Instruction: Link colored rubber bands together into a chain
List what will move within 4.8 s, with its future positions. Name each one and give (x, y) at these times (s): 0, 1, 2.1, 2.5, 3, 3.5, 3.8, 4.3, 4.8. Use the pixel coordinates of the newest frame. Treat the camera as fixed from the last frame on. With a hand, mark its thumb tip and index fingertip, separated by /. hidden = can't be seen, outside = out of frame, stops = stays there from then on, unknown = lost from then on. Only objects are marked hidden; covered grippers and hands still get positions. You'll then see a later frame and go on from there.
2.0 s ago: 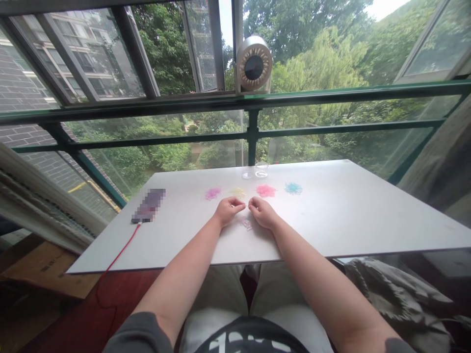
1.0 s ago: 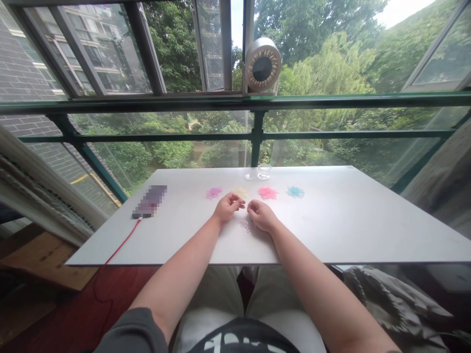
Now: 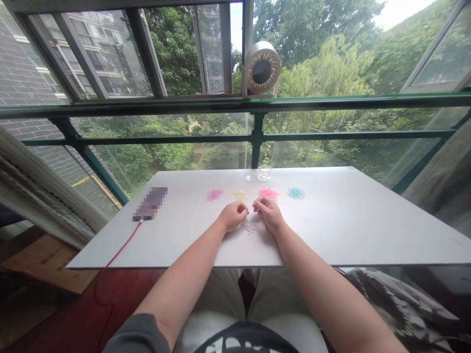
teal rubber band: (253, 207) (251, 208) (251, 211) (249, 208) (249, 208) (249, 208) (249, 210) (251, 208) (298, 193)
left hand: (248, 213)/(247, 214) (247, 209)/(245, 210) (244, 203)/(241, 206) (248, 210)/(243, 207) (249, 210)/(243, 208) (249, 211)/(245, 207) (250, 212)/(246, 208) (247, 208)/(245, 205) (248, 210)/(246, 209)
right hand: (256, 203)/(256, 206) (254, 208)/(256, 204) (254, 203)/(256, 208) (251, 208)/(255, 207) (250, 210)/(254, 207) (251, 211)/(251, 211) (250, 211)/(250, 211) (252, 209)/(252, 211) (297, 195)/(296, 196)

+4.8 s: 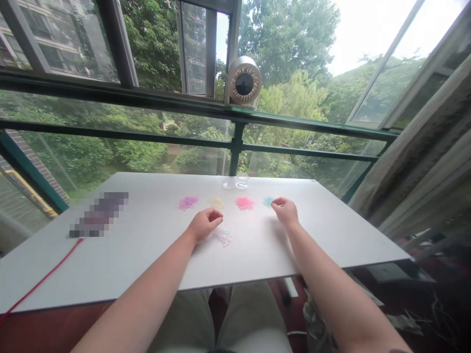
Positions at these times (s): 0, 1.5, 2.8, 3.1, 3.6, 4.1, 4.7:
teal rubber band: hidden (232, 231) (224, 230) (224, 230) (227, 223) (224, 222) (222, 221)
left hand: (223, 220)/(222, 219) (222, 225)/(222, 225) (221, 232)/(222, 230) (221, 231)/(221, 230) (223, 226)/(223, 224) (222, 225)/(222, 222) (220, 223)/(221, 223)
right hand: (271, 205)/(270, 206) (238, 235)/(233, 231) (230, 235)/(225, 236) (231, 234)/(226, 235) (231, 225)/(229, 226) (226, 223)/(226, 223) (224, 223)/(224, 223)

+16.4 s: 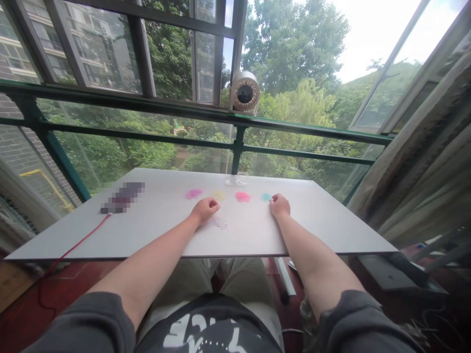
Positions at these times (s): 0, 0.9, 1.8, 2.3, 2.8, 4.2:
small pale rubber band: hidden (227, 221) (228, 216) (227, 215) (223, 211) (230, 210)
left hand: (219, 207)/(218, 209) (221, 207)/(219, 209) (226, 219)/(227, 216) (224, 216)/(226, 217) (223, 211)/(224, 213) (221, 213)/(221, 216)
right hand: (274, 201)/(273, 200) (231, 224)/(228, 221) (231, 214)/(230, 215) (230, 213)/(228, 217) (224, 210)/(226, 212) (229, 209)/(230, 211)

